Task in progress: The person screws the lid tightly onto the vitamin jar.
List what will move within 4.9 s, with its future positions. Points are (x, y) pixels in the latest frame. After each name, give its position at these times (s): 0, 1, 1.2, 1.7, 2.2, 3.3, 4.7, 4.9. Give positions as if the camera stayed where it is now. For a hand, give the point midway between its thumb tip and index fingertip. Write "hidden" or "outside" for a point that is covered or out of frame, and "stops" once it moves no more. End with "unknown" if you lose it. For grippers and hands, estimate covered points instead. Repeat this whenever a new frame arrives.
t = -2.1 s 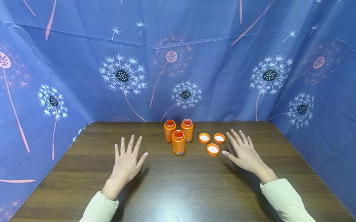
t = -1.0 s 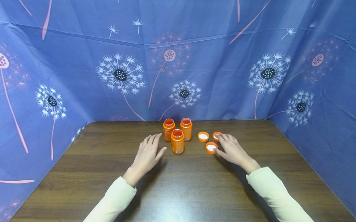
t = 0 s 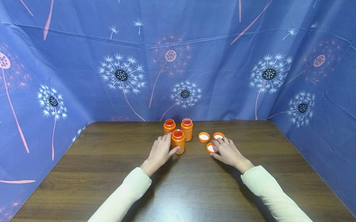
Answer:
orange vitamin jar: (178, 143) (178, 143) (178, 144) (178, 146) (178, 149) (181, 154) stops
orange jar lid: (212, 148) (212, 148) (212, 148) (211, 145) (208, 143) (201, 143) (194, 144) (193, 144)
left hand: (179, 141) (180, 142) (180, 143) (180, 146) (180, 148) (183, 153) stops
right hand: (215, 150) (215, 150) (215, 149) (215, 146) (211, 143) (203, 144) (196, 146) (195, 145)

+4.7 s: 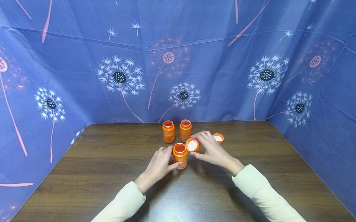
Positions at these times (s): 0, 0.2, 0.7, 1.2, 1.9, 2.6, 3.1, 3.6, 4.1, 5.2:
orange jar lid: (192, 145) (192, 145) (191, 144) (189, 144) (184, 144) (181, 146) stops
right hand: (194, 147) (194, 147) (193, 145) (191, 145) (188, 147) (184, 149) (182, 150) (182, 150) (182, 151) (185, 149)

